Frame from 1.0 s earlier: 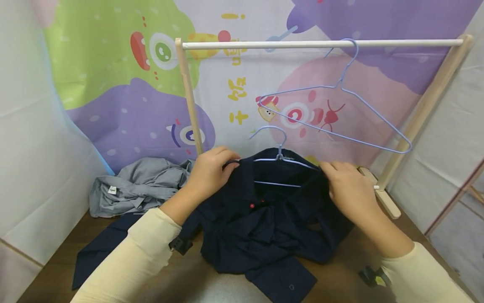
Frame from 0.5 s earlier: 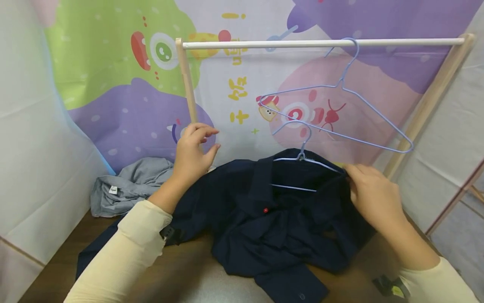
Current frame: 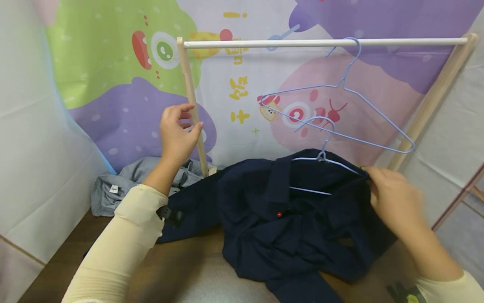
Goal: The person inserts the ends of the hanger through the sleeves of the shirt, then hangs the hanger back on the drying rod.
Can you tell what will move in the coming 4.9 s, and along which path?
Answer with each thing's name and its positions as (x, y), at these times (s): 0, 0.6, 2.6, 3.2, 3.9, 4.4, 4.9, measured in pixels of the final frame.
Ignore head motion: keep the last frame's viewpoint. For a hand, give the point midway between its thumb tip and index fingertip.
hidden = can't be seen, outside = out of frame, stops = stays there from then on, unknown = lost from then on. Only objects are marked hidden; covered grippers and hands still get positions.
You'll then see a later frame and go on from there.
navy blue shirt: (299, 223) (319, 225) hidden (363, 212) (369, 202) (377, 189) (383, 169)
light blue wire hanger: (321, 167) (350, 170) hidden (402, 150) (406, 134) (416, 113) (422, 85)
left hand: (198, 117) (194, 105) (196, 110) stops
right hand: (360, 176) (389, 184) unknown

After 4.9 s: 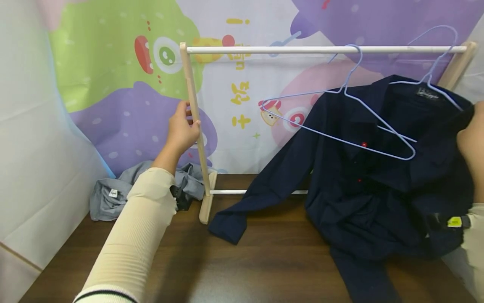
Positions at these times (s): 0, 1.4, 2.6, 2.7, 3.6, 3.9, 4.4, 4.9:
light blue wire hanger: (422, 92) (401, 103) stops
left hand: (197, 114) (197, 115) (191, 157) (189, 163) (159, 186) (148, 183) (140, 176) (148, 186)
right hand: (459, 125) (442, 134) (303, 178) (293, 182) (233, 208) (214, 211) (195, 209) (190, 205)

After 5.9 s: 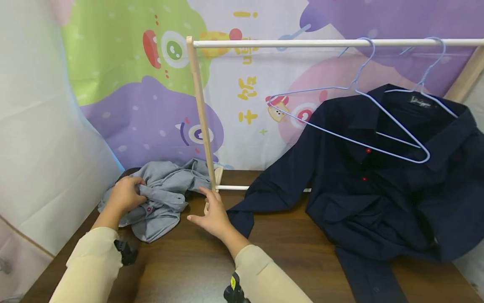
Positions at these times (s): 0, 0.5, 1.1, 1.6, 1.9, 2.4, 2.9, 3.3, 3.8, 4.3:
gray shirt: (156, 196) (157, 208) (163, 220) (171, 226) (176, 229) (192, 232) (212, 235) (232, 228) (252, 223) (263, 226)
left hand: (148, 191) (147, 201) (158, 210) (167, 211) (170, 211) (184, 209) (210, 210) (232, 206) (254, 197) (265, 195)
right hand: (194, 199) (190, 200) (181, 208) (192, 210) (197, 210) (215, 207) (242, 209) (265, 204) (290, 193) (301, 190)

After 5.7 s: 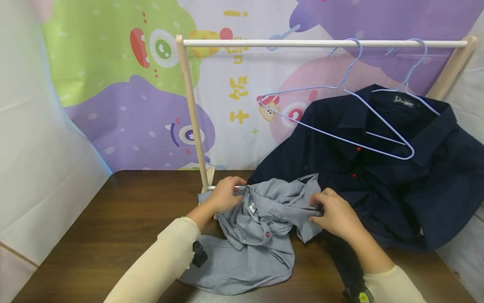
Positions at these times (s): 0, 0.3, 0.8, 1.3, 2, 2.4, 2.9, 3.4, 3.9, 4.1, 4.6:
gray shirt: (257, 231) (257, 231) (257, 229) (253, 212) (248, 205) (246, 216) (250, 220) (249, 216) stops
left hand: (242, 188) (241, 193) (234, 183) (215, 160) (200, 145) (211, 172) (207, 190) (208, 170) (211, 168) stops
right hand: (305, 210) (304, 216) (319, 199) (336, 156) (317, 147) (312, 165) (318, 179) (320, 177) (328, 171) (336, 164) (363, 129)

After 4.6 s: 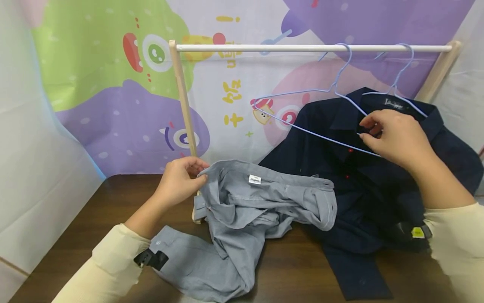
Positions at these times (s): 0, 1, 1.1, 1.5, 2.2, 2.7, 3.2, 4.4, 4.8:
light blue wire hanger: (330, 112) (330, 113) (330, 113) (334, 103) (335, 96) (321, 128) (306, 152) (259, 183) (266, 175)
gray shirt: (245, 218) (245, 218) (245, 218) (244, 219) (245, 218) (245, 219) (244, 218) (228, 219) (229, 215)
left hand: (207, 171) (206, 172) (207, 172) (209, 172) (208, 172) (207, 171) (209, 170) (230, 167) (232, 183)
right hand: (354, 131) (359, 117) (359, 118) (366, 112) (374, 102) (361, 122) (347, 140) (288, 186) (293, 181)

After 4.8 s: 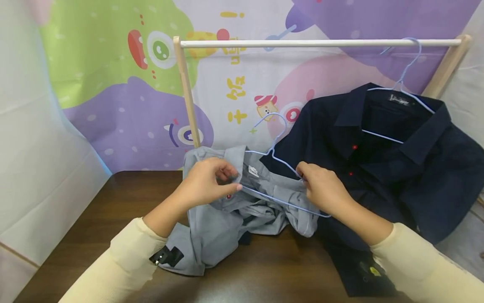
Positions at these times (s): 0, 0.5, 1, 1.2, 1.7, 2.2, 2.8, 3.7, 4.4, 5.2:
light blue wire hanger: (269, 171) (263, 175) (256, 180) (254, 182) (258, 194) (261, 208) (264, 207) (271, 191) (254, 190) (247, 190)
gray shirt: (233, 210) (232, 213) (233, 216) (232, 216) (231, 216) (230, 219) stops
left hand: (235, 178) (236, 161) (242, 169) (241, 169) (232, 168) (232, 171) (231, 173) (215, 176) (229, 174) (222, 175)
right hand: (297, 178) (294, 179) (288, 180) (288, 181) (291, 185) (281, 205) (278, 202) (280, 180) (267, 180) (299, 175)

